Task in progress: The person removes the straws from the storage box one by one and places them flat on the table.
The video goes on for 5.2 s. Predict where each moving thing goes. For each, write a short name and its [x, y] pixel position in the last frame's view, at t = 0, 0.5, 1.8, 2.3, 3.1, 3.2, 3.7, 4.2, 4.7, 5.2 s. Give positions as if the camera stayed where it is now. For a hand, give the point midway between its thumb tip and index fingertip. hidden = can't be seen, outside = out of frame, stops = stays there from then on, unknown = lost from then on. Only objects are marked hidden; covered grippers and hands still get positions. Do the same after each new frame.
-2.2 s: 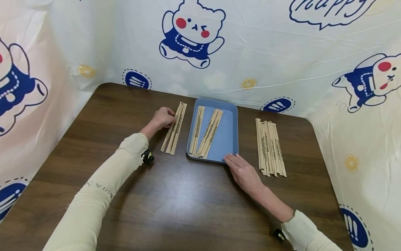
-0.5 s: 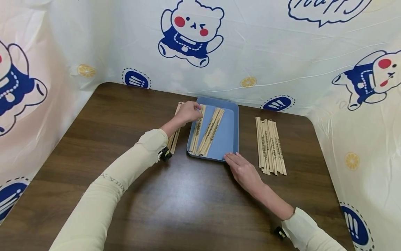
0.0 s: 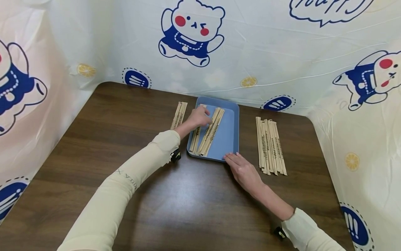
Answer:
paper-wrapped straw: [207, 131] [208, 130] [207, 131] [207, 129] [200, 121] [199, 119] [182, 118] [172, 120] [170, 122] [169, 124]
left hand: [204, 118] [203, 123] [202, 126] [203, 123] [197, 113] [195, 110] [178, 109] [169, 111] [166, 114] [166, 115]

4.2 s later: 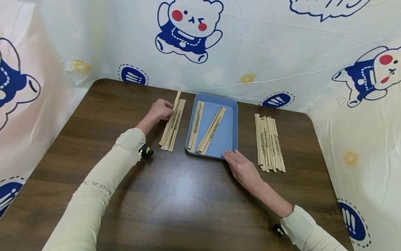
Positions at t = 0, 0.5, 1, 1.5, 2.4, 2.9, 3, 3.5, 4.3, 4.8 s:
left hand: [167, 109] [164, 112] [164, 113] [180, 111] [204, 118] [206, 122] stops

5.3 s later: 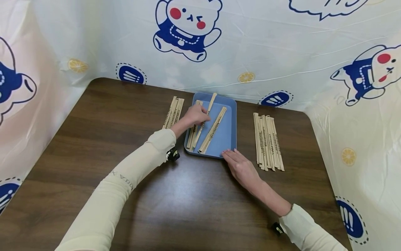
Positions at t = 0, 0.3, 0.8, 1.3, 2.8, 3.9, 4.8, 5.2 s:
paper-wrapped straw: [204, 121] [202, 119] [196, 117] [185, 114] [162, 121] stops
left hand: [199, 118] [197, 117] [194, 109] [182, 106] [161, 114] [179, 108] [204, 120] [207, 123]

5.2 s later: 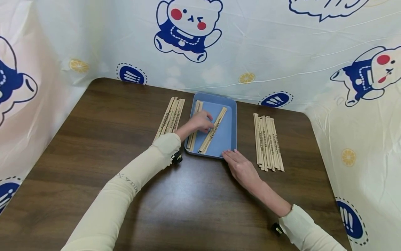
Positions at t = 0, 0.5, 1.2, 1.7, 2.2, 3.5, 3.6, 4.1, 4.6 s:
paper-wrapped straw: [212, 130] [212, 130] [212, 130] [209, 130] [208, 128] [196, 116] [193, 115] [184, 114] [167, 118]
left hand: [208, 124] [208, 125] [207, 126] [204, 125] [207, 123] [194, 108] [192, 108] [179, 107] [165, 109]

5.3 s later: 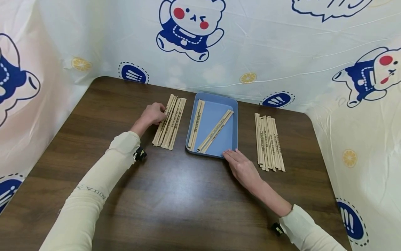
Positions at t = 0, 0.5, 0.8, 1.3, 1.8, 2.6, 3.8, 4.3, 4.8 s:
paper-wrapped straw: [214, 130] [214, 130] [214, 130] [214, 130] [214, 130] [214, 130] [212, 129] [212, 126] [210, 122]
left hand: [158, 113] [158, 111] [172, 107] [195, 110] [206, 117] [212, 123] [211, 124] [210, 121] [208, 117]

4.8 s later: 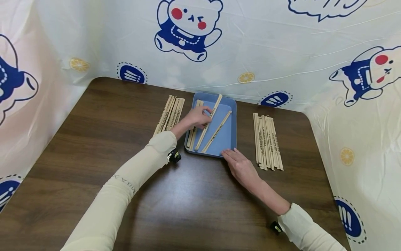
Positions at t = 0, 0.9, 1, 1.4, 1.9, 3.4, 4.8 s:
paper-wrapped straw: [209, 122] [183, 111] [179, 112] [168, 116] [164, 118] [164, 122] [164, 122]
left hand: [206, 117] [178, 104] [175, 105] [165, 108] [162, 111] [179, 107] [212, 124]

